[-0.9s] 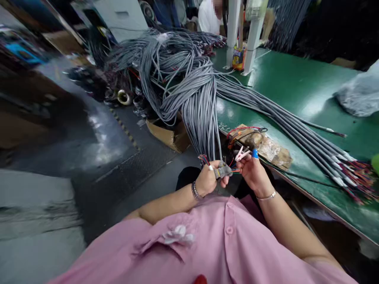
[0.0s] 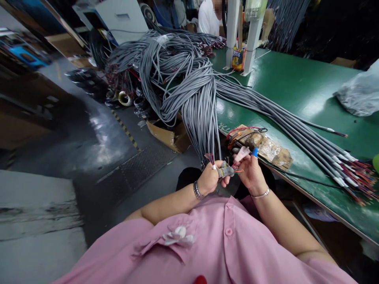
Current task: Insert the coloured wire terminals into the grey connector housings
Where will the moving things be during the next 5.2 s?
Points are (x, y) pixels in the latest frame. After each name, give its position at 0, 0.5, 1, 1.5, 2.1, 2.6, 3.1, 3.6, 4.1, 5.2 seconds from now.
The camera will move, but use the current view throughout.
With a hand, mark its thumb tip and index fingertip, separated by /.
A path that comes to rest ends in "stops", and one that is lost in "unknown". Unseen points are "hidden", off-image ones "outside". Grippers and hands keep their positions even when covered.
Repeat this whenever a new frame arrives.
grey cable end with coloured wires: (225, 170) (225, 168) (225, 170) (225, 168) (225, 168) (224, 175) (227, 178) (225, 173) stops
left hand: (232, 169)/(230, 175) (231, 166)/(230, 171) (231, 168)/(229, 173) (231, 166)/(229, 170) (230, 167)/(229, 172) (230, 174)/(227, 180) (236, 183)/(231, 185) (231, 173)/(229, 179) stops
right hand: (254, 149)/(240, 155) (250, 150)/(240, 153) (253, 148)/(241, 154) (247, 151)/(241, 153) (252, 150)/(242, 154) (237, 169)/(234, 173) (229, 172)/(231, 176) (234, 172)/(235, 174) (230, 166)/(232, 170) (229, 166)/(229, 169)

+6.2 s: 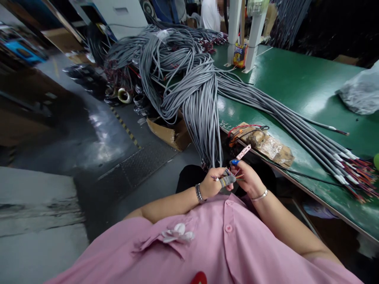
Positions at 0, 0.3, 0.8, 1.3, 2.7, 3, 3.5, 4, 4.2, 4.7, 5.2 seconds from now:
grey cable end with coloured wires: (228, 177) (223, 170) (226, 173) (224, 171) (223, 169) (227, 167) stops
left hand: (235, 178)/(232, 181) (229, 170)/(228, 172) (235, 174)/(231, 178) (231, 170)/(228, 175) (227, 168)/(225, 171) (233, 165)/(231, 169) (236, 167)/(233, 171) (236, 165)/(234, 170) stops
right hand: (232, 161)/(235, 166) (241, 163)/(235, 163) (231, 166)/(232, 169) (231, 165)/(232, 167) (255, 153)/(242, 157) (249, 148)/(242, 155) (252, 149)/(246, 157) (252, 146)/(242, 151) (255, 146)/(240, 150) (249, 149)/(241, 152) (252, 147)/(242, 151)

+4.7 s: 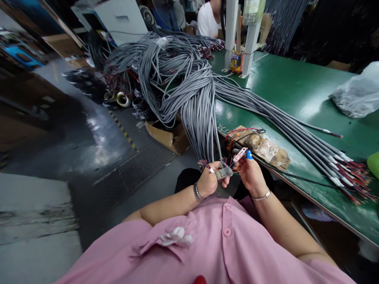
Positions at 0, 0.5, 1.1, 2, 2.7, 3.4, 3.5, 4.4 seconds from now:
right hand: (246, 152)/(238, 155) (249, 150)/(239, 154) (248, 152)/(238, 154) (250, 151)/(243, 157) (248, 151)/(238, 153) (247, 152)/(240, 154) (248, 152)/(240, 156) (243, 165)/(234, 164)

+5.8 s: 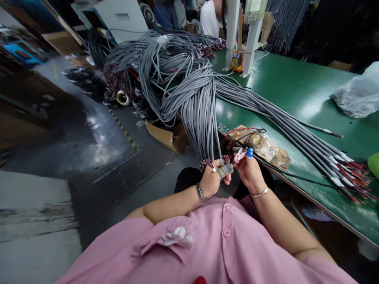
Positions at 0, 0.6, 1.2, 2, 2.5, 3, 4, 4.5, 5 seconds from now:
grey cable end with coloured wires: (226, 167) (224, 169) (222, 170) (225, 168) (223, 168) (226, 166) (216, 171) (222, 180) (228, 181)
left hand: (232, 165)/(230, 171) (229, 167)/(227, 173) (229, 168)/(226, 174) (232, 166)/(228, 172) (230, 167)/(227, 173) (233, 163)/(229, 170) (224, 169)/(223, 174) (227, 184)/(228, 184) (235, 183)/(232, 185)
right hand: (249, 150)/(238, 155) (255, 152)/(242, 157) (252, 153)/(238, 158) (253, 152)/(241, 157) (250, 151)/(239, 155) (247, 151)/(241, 155) (243, 169)/(238, 168) (229, 188)/(228, 185) (237, 176)/(237, 175)

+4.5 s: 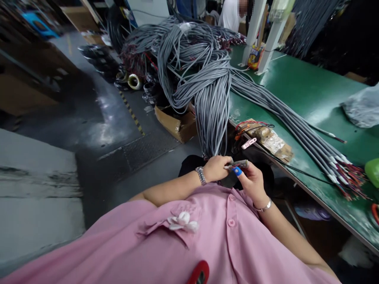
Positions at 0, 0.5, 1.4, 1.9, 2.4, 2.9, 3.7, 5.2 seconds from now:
grey cable end with coloured wires: (227, 166) (235, 165) (230, 159) (229, 158) (228, 156) (227, 155) (233, 154) (234, 155)
left hand: (232, 169)/(233, 170) (241, 167)/(238, 169) (237, 159)/(234, 163) (234, 157)/(232, 161) (232, 155)/(230, 158) (230, 155)/(226, 158) (234, 153)/(235, 156) (239, 155)/(235, 158)
right hand: (235, 171)/(234, 168) (244, 161)/(244, 161) (237, 155)/(235, 154) (238, 155)/(237, 157) (237, 157)/(238, 160) (249, 154)/(241, 158) (256, 141)/(248, 146) (255, 142)/(248, 144)

